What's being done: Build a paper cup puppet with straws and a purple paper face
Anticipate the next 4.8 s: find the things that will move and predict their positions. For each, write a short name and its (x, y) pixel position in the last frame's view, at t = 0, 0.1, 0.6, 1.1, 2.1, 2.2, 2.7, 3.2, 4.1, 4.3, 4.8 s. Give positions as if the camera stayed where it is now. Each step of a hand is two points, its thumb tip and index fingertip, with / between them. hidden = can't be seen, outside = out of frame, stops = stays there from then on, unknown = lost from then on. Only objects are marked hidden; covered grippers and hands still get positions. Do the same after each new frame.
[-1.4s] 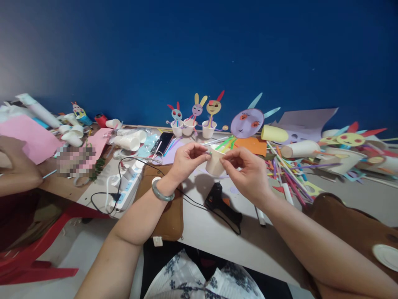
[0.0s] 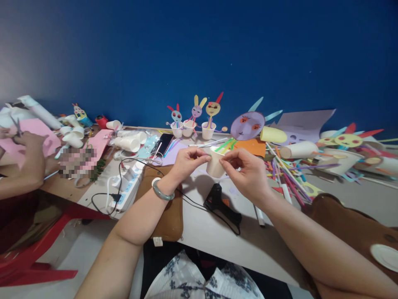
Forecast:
paper cup puppet with green straws and purple face: (216, 161) (216, 161) (215, 157) (214, 151) (224, 164) (223, 164) (222, 163) (217, 173) (205, 163) stops
left hand: (214, 157)/(207, 159) (215, 157)/(207, 159) (222, 174)/(211, 148) (216, 164)/(212, 152) (225, 178)/(222, 158) (225, 177)/(221, 157) (221, 173)/(219, 157) unknown
right hand: (222, 160)/(224, 162) (222, 160)/(224, 162) (222, 160)/(227, 162) (237, 143)/(242, 143) (222, 151)/(222, 153) (223, 150)/(223, 153) (222, 151)/(222, 152) (215, 159)/(213, 158) (233, 169)/(234, 173) (238, 186)/(235, 186) (236, 189)/(234, 189)

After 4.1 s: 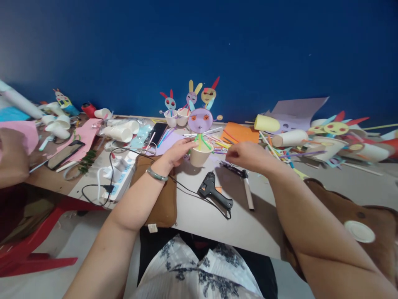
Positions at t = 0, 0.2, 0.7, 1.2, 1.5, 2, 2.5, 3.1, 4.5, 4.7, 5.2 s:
paper cup puppet with green straws and purple face: (200, 151) (201, 150) (200, 149) (195, 149) (193, 147) (191, 146) (198, 149) (197, 149) (196, 146) (196, 143) (196, 143)
short straw with small purple paper circle: hidden hidden (221, 166) (219, 142) (221, 141) (221, 141) (217, 139) (209, 149) (209, 143) (211, 141) (211, 139)
left hand: (204, 143)/(200, 144) (203, 141)/(199, 142) (203, 140)/(199, 142) (203, 138)/(203, 143) (199, 136)/(201, 139) (198, 134)/(200, 139) (204, 141)/(203, 142) (205, 142)/(203, 141) (193, 139)/(190, 136) (190, 138)/(189, 136) (195, 139)/(198, 130)
right hand: (227, 157)/(227, 161) (231, 174)/(229, 174) (229, 176)/(227, 176) (218, 146)/(224, 142) (220, 140)/(222, 140) (222, 144)/(221, 146) (218, 139)/(223, 140) (210, 152)/(210, 152) (212, 148)/(210, 148) (213, 148)/(211, 147) (215, 144)/(216, 144)

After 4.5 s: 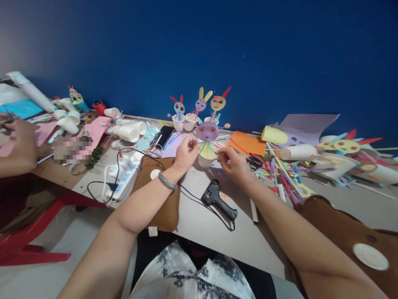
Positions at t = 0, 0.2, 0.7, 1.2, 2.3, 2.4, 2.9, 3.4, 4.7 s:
black hot glue gun: (217, 199) (217, 199) (217, 199) (217, 199) (217, 199) (217, 199) (215, 196) (233, 180) (240, 177)
short straw with small purple paper circle: (216, 150) (218, 149) (219, 146) (221, 147) (216, 156) (214, 157) (213, 154) (212, 152) (218, 159)
left hand: (200, 144)/(198, 142) (198, 144)/(196, 142) (203, 145)/(206, 137) (202, 149)/(205, 144) (215, 155)/(212, 158) (215, 155)/(212, 158) (213, 154)/(211, 155) (214, 152)/(210, 154) (221, 157)/(218, 161)
right hand: (218, 155)/(217, 155) (220, 155)/(218, 154) (222, 151)/(223, 151) (225, 150)/(225, 150) (219, 151)/(223, 149) (222, 146)/(227, 147) (220, 207)/(221, 199) (233, 191)/(234, 179) (232, 182)/(235, 191)

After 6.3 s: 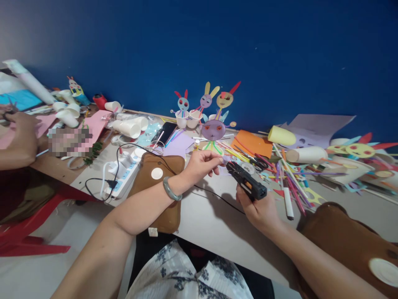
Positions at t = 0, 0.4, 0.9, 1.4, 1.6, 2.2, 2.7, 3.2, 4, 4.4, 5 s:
paper cup puppet with green straws and purple face: (211, 146) (211, 146) (211, 146) (211, 146) (211, 146) (211, 146) (211, 146) (211, 146) (214, 151) stops
black hot glue gun: (246, 181) (247, 181) (248, 181) (246, 184) (220, 196) (215, 207) stops
short straw with small purple paper circle: (225, 159) (225, 158) (225, 158) (222, 155) (212, 142) (240, 178) (244, 188) (242, 183) (227, 164) stops
left hand: (228, 158)/(223, 163) (228, 158)/(223, 163) (229, 158)/(223, 162) (222, 152)/(219, 155) (213, 142)/(212, 144) (229, 190)/(238, 184) (235, 195)/(243, 193) (231, 186)/(243, 184) (216, 160)/(205, 136) (217, 160)/(208, 138) (219, 158)/(209, 140)
right hand: (238, 186)/(241, 194) (238, 186)/(241, 194) (239, 186)/(241, 194) (237, 189)/(240, 191) (225, 202)/(225, 194) (248, 184)/(248, 188) (244, 186)/(246, 192) (240, 186)/(240, 188) (229, 157)/(233, 159) (229, 157)/(233, 161) (233, 158)/(236, 161)

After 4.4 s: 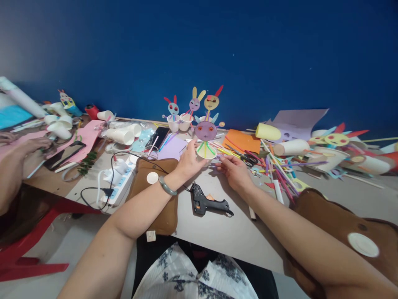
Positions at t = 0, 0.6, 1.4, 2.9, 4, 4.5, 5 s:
paper cup puppet with green straws and purple face: (206, 151) (207, 153) (210, 156) stops
short straw with small purple paper circle: (217, 162) (218, 160) (223, 159) stops
left hand: (209, 160)/(199, 140) (211, 158)/(200, 141) (212, 157)/(209, 148) (214, 159)/(209, 150) (216, 160)/(210, 151) (220, 164)/(212, 152) (217, 162)/(209, 149)

